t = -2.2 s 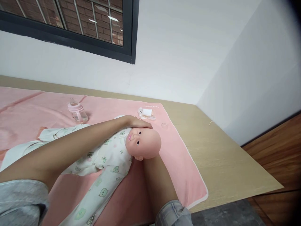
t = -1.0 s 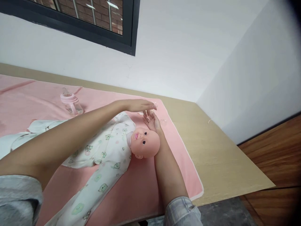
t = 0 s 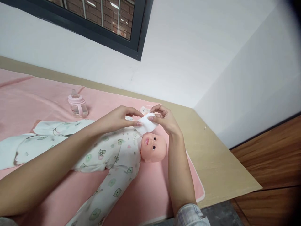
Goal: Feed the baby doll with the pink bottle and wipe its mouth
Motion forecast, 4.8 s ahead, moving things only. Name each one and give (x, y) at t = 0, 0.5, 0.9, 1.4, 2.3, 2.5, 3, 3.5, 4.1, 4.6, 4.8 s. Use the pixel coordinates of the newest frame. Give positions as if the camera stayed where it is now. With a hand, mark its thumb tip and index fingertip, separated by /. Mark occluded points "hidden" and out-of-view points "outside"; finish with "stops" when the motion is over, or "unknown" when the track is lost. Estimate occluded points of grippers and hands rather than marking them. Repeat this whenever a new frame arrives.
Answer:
white wipe: (145, 123) (137, 123) (134, 125) (134, 129) (142, 146) (141, 146) (139, 144) (141, 140) (144, 137) stops
left hand: (143, 124)/(144, 118) (138, 127)/(140, 124) (138, 127)/(139, 124) (139, 128)/(137, 128) (143, 142)/(137, 146) (142, 143)/(140, 146) (141, 141)/(140, 145) (142, 138)/(143, 140) (141, 135)/(146, 138) stops
right hand: (149, 119)/(152, 113) (143, 116)/(145, 107) (140, 116)/(143, 104) (151, 114)/(154, 105) (154, 121)/(154, 121) stops

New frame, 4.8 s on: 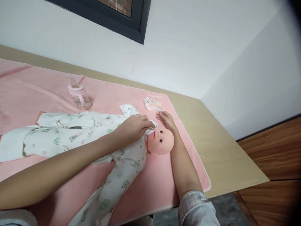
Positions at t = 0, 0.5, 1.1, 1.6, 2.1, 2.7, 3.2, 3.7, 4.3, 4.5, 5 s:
white wipe: (151, 128) (153, 130) (152, 130) (150, 134) (152, 136) (151, 134) (150, 132) (152, 127) (154, 127) (154, 125) (155, 130)
left hand: (145, 126)/(153, 129) (147, 129)/(154, 133) (147, 127)/(154, 131) (147, 131)/(152, 135) (150, 136)/(151, 139) (147, 134)/(149, 137) (147, 131)/(149, 134) (148, 129)/(152, 131) (143, 127)/(153, 131) (143, 126)/(154, 130) (144, 129)/(154, 135)

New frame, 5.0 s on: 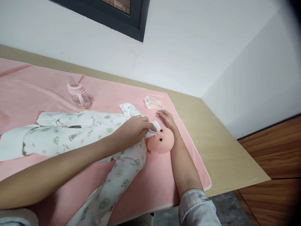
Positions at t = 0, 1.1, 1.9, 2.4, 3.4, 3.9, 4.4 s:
left hand: (144, 128)/(154, 133) (147, 130)/(155, 133) (149, 136)/(150, 139) (147, 134)/(149, 137) (147, 127)/(152, 130) (142, 124)/(153, 129) (143, 125)/(154, 133)

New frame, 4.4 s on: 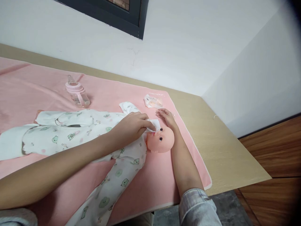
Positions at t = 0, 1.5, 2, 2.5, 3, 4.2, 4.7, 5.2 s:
white wipe: (155, 126) (136, 112) (124, 104) (155, 98) (154, 97) (154, 100) stops
pink baby bottle: (77, 93) (77, 93) (77, 93) (77, 93) (77, 93) (76, 94) (83, 77) (129, 101)
clear bottle cap: hidden hidden hidden (166, 116) (166, 116) (170, 116) (172, 117) (164, 75)
left hand: (142, 124)/(154, 132) (125, 102)/(135, 104) (111, 89)/(122, 85) (59, 76)/(55, 67) (63, 82)/(58, 68) (77, 97)/(76, 88) (87, 81)/(76, 60) (129, 107)/(129, 77)
right hand: (159, 111)/(159, 110) (144, 115)/(142, 117) (127, 100)/(122, 102) (159, 99)/(155, 95) (154, 102)/(155, 95) (168, 117)/(177, 112) (169, 115)/(178, 112) (159, 93)/(174, 71)

